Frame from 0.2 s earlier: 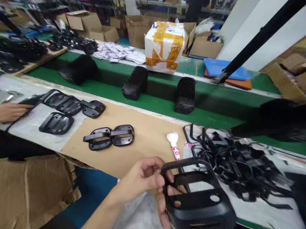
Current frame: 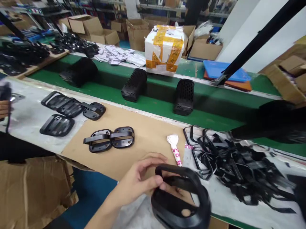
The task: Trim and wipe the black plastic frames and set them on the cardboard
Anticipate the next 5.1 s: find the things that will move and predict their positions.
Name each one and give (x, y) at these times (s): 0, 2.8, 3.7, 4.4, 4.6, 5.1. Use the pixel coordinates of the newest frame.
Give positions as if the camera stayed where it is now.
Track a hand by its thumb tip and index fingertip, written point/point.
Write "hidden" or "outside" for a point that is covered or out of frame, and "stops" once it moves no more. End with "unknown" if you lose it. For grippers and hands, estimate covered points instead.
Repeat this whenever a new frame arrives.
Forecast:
black plastic frame with handle: (182, 197) (30, 119) stops
black plastic frame with handle: (99, 141) hidden (162, 159) (156, 158) (158, 158) (154, 158)
bent black plastic strip: hidden (202, 129) (165, 156) (160, 156) (162, 155) (158, 157)

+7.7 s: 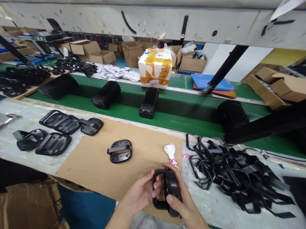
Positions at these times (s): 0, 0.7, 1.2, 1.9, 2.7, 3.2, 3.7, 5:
black plastic frame with handle: (167, 191) (165, 193) (175, 183) (172, 183) (175, 173) (159, 158) (162, 153) (164, 155)
mallet with white wrapped head: (174, 161) (174, 161) (174, 161) (174, 161) (174, 161) (174, 161) (177, 170) (171, 176)
left hand: (155, 170)/(158, 180) (152, 172)/(155, 181) (159, 180)/(162, 187) (155, 182)/(158, 190) (153, 182)/(157, 188) (155, 157)/(155, 163) (152, 151)/(155, 141) (154, 148)/(157, 139)
right hand: (171, 197)/(165, 166) (168, 199)/(164, 166) (183, 181)/(176, 159) (176, 180)/(173, 158) (185, 167)/(176, 148) (167, 182)/(174, 155) (182, 183)/(180, 173) (174, 188)/(172, 178)

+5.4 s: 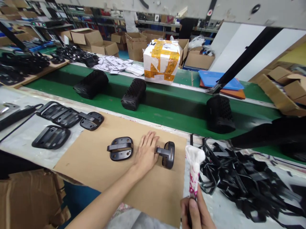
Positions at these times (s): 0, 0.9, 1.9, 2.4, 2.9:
black plastic frame with handle: (167, 155) (166, 155) (181, 167) (160, 158) (166, 155)
mallet with white wrapped head: (194, 180) (175, 182) (208, 165) (184, 163) (174, 175)
left hand: (155, 147)/(159, 138) (155, 147)/(159, 139) (166, 181)/(171, 155) (155, 149)/(159, 141) (153, 152)/(159, 141)
right hand: (185, 196)/(183, 181) (177, 191)/(172, 182) (177, 181)/(175, 178) (176, 172)/(172, 167) (176, 187)/(168, 185)

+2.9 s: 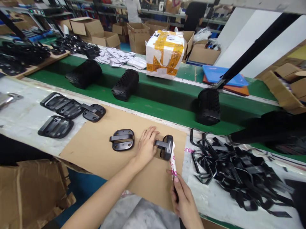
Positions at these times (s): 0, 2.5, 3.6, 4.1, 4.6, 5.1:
black plastic frame with handle: (165, 147) (161, 174) (164, 194) (184, 171) (171, 175) (162, 186)
mallet with white wrapped head: (173, 165) (174, 155) stops
left hand: (153, 144)/(159, 134) (162, 149)/(169, 158) (163, 167)/(167, 169) (167, 172)/(168, 174) (151, 158)/(153, 173) (156, 162)/(154, 178)
right hand: (174, 176)/(167, 175) (180, 169)/(177, 158) (168, 174)/(165, 170) (173, 174)/(161, 186) (167, 177)/(166, 170) (163, 169)/(159, 163)

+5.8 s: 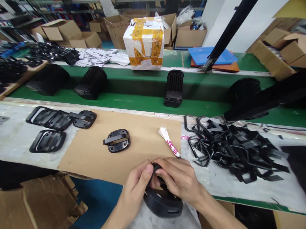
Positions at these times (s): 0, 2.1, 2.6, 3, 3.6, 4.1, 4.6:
black plastic frame with handle: (162, 194) (175, 190) (177, 190) (173, 189) (157, 189) (158, 192) (167, 175)
left hand: (151, 165)/(154, 183) (179, 188)/(184, 190) unknown
right hand: (158, 170)/(151, 164) (166, 164)/(164, 161) (172, 167)/(165, 166) (170, 167)/(160, 156) (167, 186)/(160, 159) (169, 193)/(160, 164) unknown

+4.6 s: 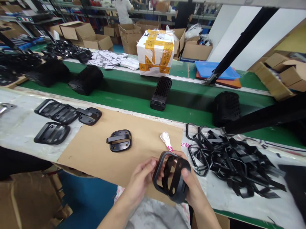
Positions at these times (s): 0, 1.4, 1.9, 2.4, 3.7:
black plastic frame with handle: (172, 176) hidden (11, 130) stops
black plastic frame with handle: (120, 141) (120, 141) (123, 145) hidden (156, 166)
bent black plastic strip: hidden hidden (200, 152) (193, 125) (153, 157)

